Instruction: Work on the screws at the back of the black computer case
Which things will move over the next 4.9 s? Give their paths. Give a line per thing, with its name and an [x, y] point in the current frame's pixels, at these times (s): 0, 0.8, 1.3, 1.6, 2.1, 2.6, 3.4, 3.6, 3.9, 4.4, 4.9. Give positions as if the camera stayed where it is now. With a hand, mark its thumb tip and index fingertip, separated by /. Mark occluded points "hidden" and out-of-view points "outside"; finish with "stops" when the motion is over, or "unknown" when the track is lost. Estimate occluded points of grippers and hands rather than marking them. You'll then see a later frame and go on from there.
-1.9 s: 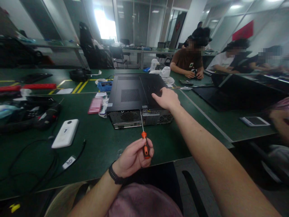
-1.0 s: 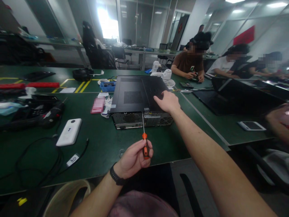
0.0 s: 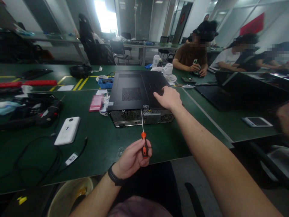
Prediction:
left hand: [145, 139]/[149, 146] [144, 139]/[148, 146] [144, 139]/[151, 145] [144, 139]/[151, 145] [144, 139]/[149, 145] [145, 138]/[151, 145] [148, 139]/[155, 146] [149, 138]/[155, 145] [146, 138]/[150, 145] [144, 144]/[151, 145] [142, 145]/[152, 146]

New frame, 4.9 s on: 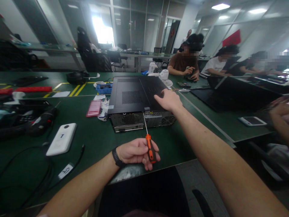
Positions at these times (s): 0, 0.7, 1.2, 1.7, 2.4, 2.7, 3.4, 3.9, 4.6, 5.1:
left hand: [147, 149]/[156, 150] [146, 150]/[157, 152] [146, 150]/[150, 153] [146, 153]/[152, 152] [146, 151]/[153, 151] [146, 151]/[153, 151] [147, 150]/[151, 152] [147, 151]/[154, 153] [151, 149]/[156, 150] [148, 153]/[158, 154]

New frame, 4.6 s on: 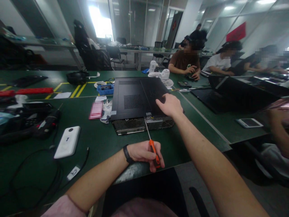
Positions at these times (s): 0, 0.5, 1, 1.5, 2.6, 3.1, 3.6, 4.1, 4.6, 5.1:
left hand: [153, 155]/[157, 155] [150, 159]/[159, 159] [149, 156]/[159, 159] [149, 158]/[157, 158] [149, 157]/[156, 158] [149, 160]/[155, 159] stops

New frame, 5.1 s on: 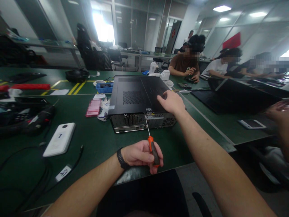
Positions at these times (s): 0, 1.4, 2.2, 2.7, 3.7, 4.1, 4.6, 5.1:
left hand: [152, 158]/[160, 157] [151, 159]/[160, 157] [151, 156]/[156, 154] [150, 152]/[156, 154] [151, 153]/[156, 156] [151, 156]/[159, 156] [152, 155]/[157, 155] [153, 157]/[156, 156]

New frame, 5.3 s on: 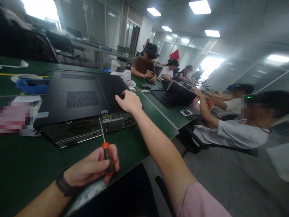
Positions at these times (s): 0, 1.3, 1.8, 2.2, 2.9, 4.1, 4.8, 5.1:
left hand: [110, 161]/[114, 160] [111, 161]/[117, 161] [110, 159]/[118, 159] stops

